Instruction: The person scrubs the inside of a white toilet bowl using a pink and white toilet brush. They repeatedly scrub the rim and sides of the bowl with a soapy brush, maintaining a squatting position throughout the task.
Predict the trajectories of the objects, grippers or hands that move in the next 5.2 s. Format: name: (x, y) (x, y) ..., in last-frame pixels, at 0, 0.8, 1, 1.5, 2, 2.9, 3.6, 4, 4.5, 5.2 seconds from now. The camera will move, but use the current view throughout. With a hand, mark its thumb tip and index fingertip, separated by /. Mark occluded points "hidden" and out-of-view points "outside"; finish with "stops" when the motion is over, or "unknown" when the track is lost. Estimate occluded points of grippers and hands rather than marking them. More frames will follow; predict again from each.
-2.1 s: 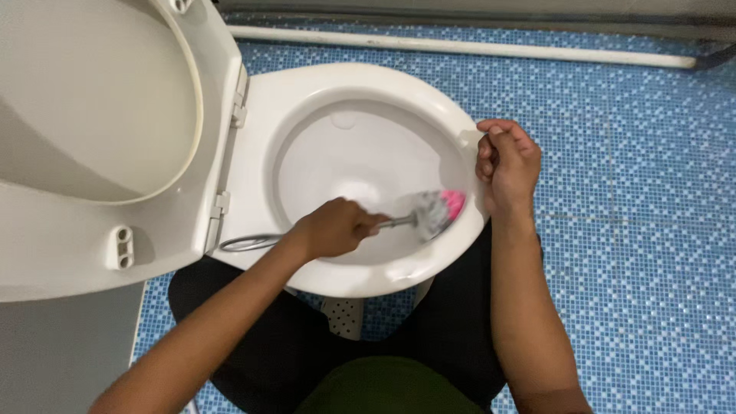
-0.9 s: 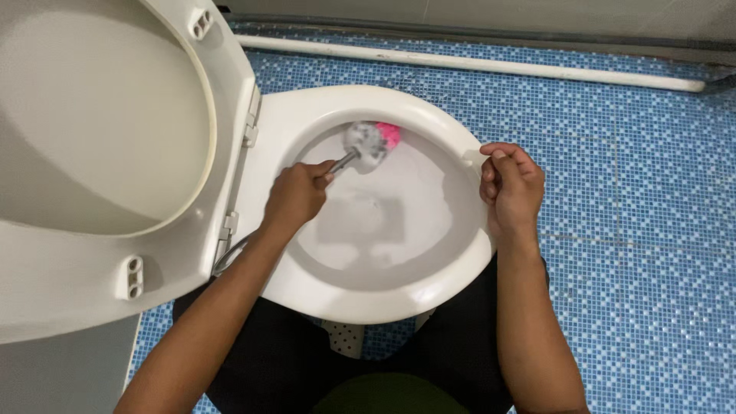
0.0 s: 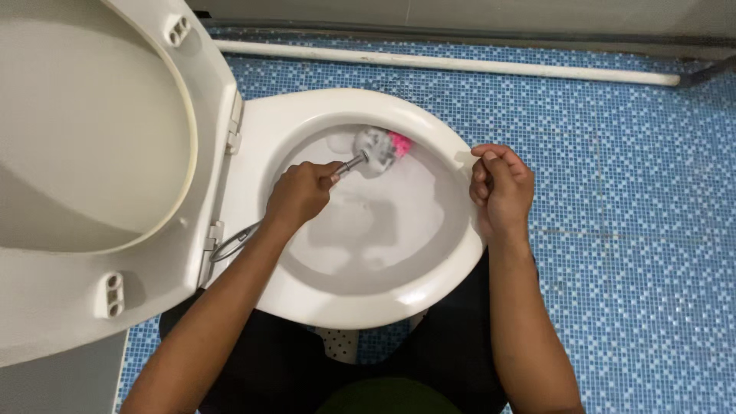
pink and white toilet brush: (345, 168) (400, 208) (372, 249) (337, 161) (337, 184) (373, 214) (362, 190) (351, 191) (340, 202) (388, 183)
left hand: (330, 176)/(339, 165) (384, 224)/(387, 226) (352, 253)/(365, 247) (330, 173)/(337, 160) (340, 207)/(334, 178) (276, 180)/(284, 162) (260, 182)/(271, 168) (267, 181)/(276, 165) (274, 181)/(287, 171) (264, 186)/(279, 180)
right hand: (488, 150)/(476, 147) (485, 150)/(473, 147) (487, 152)/(474, 151) (499, 149)/(486, 146) (396, 192)/(388, 200) (379, 228)/(388, 237) (366, 204)/(359, 209) (358, 208)/(351, 215) (355, 215)/(349, 222) (387, 193)/(378, 198)

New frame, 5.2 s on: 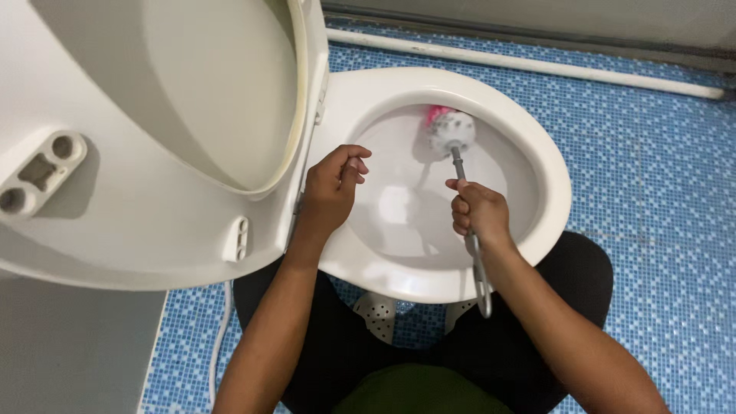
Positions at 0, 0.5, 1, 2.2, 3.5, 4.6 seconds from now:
pink and white toilet brush: (460, 170) (399, 193) (413, 174) (410, 199) (471, 165) (422, 167)
right hand: (460, 179)/(446, 185) (421, 213)/(409, 215) (417, 191)/(407, 195) (424, 209)/(413, 220) (476, 174)/(458, 177) (431, 189)/(416, 188)

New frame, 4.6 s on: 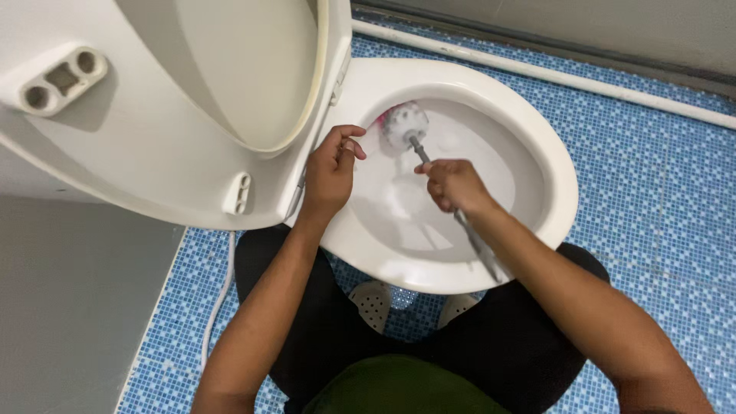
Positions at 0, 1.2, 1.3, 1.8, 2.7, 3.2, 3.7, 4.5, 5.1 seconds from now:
pink and white toilet brush: (424, 158) (420, 202) (421, 202) (413, 179) (409, 194) (405, 187) (408, 194) (411, 208) (393, 208)
left hand: (350, 144)/(363, 133) (349, 140)/(361, 128) (347, 141)/(360, 128) (343, 138)/(357, 125) (351, 143)/(363, 133) (348, 156)/(362, 142) (338, 164)/(347, 153) (342, 170)/(341, 166) (345, 172)/(349, 168)
right hand: (430, 179)/(416, 178) (421, 211)/(432, 220) (420, 210)/(432, 217) (408, 188)/(421, 198) (411, 208)/(424, 213) (396, 196)/(414, 206) (410, 208)/(430, 211) (420, 219)/(435, 218) (420, 222)/(433, 222)

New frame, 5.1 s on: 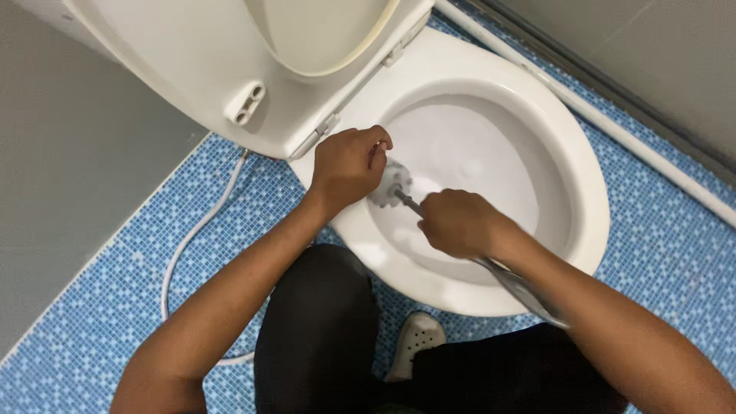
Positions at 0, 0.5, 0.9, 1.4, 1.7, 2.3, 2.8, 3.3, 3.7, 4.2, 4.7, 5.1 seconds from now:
pink and white toilet brush: (412, 205) (418, 204) (423, 222) (428, 236) (422, 208) (427, 217) (422, 204) (428, 209) (480, 215) (452, 201) (448, 207) (429, 204)
left hand: (381, 148)/(387, 147) (383, 150)/(388, 150) (384, 158)/(383, 159) (381, 156)/(379, 160) (382, 154)/(379, 158) (383, 157)/(380, 159) (382, 155)/(379, 156) (379, 157)/(377, 157) (379, 156)/(379, 156) (384, 152)/(384, 153) stops
right hand: (433, 229)/(446, 234) (429, 228)/(441, 231) (436, 240)/(447, 241) (444, 260)/(451, 262) (435, 228)/(430, 222) (445, 238)/(446, 236) (436, 225)/(436, 224) (438, 225)/(439, 226) (518, 234)/(505, 212) (474, 215)/(477, 216) (468, 218)/(464, 219) (452, 222)/(455, 228)

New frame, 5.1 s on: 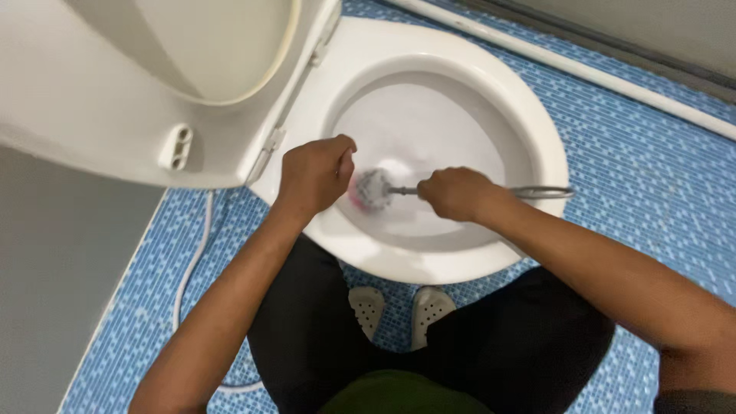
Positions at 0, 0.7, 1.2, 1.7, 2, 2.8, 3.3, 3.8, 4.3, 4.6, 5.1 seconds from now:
pink and white toilet brush: (408, 191) (430, 230) (400, 174) (431, 132) (398, 145) (410, 141) (380, 157) (400, 148) (379, 159) (402, 147) (367, 173)
left hand: (349, 155)/(353, 152) (335, 141)/(340, 139) (333, 140)/(340, 138) (336, 145)/(341, 144) (337, 143)/(342, 142) (337, 148)/(341, 147) (338, 148)/(342, 147) (337, 150)/(343, 149) (338, 148)/(344, 147) (339, 147)/(343, 147) (332, 136)/(337, 132)
right hand: (434, 203)/(439, 208) (444, 228)/(450, 235) (421, 194)/(420, 196) (444, 152)/(434, 156) (406, 175)/(397, 167) (402, 164)/(393, 152) (389, 174)/(378, 166) (400, 167)/(389, 158) (389, 174)/(377, 171) (398, 170)/(383, 160) (377, 189)/(364, 187)

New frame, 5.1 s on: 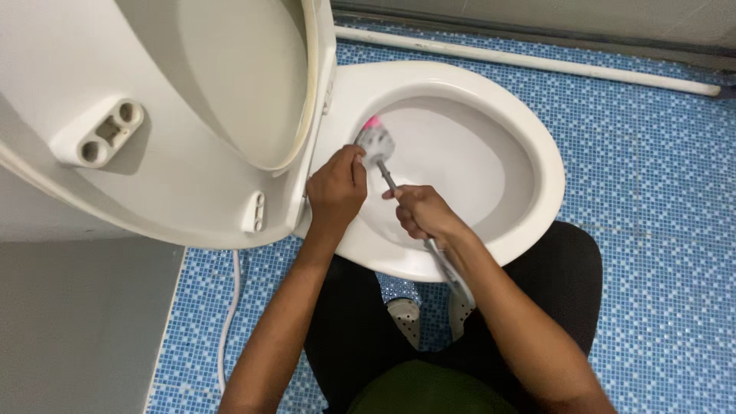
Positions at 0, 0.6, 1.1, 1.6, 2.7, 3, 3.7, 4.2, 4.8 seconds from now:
pink and white toilet brush: (389, 179) (405, 193) (401, 191) (478, 159) (426, 149) (476, 167) (421, 151) (394, 193) (407, 198)
left hand: (357, 152)/(360, 147) (361, 155)/(364, 150) (362, 155)/(365, 151) (385, 138)/(390, 134) (396, 162)/(400, 160) (396, 162)/(402, 160) (395, 153)/(399, 151) (360, 152)/(364, 145) (359, 186)/(361, 179)
right hand: (402, 191)/(387, 193) (419, 197)/(412, 209) (420, 200)/(407, 205) (487, 167)/(467, 168) (437, 158)/(422, 156) (477, 172)/(460, 168) (432, 165)/(417, 160) (412, 204)/(401, 206) (427, 207)/(418, 213)

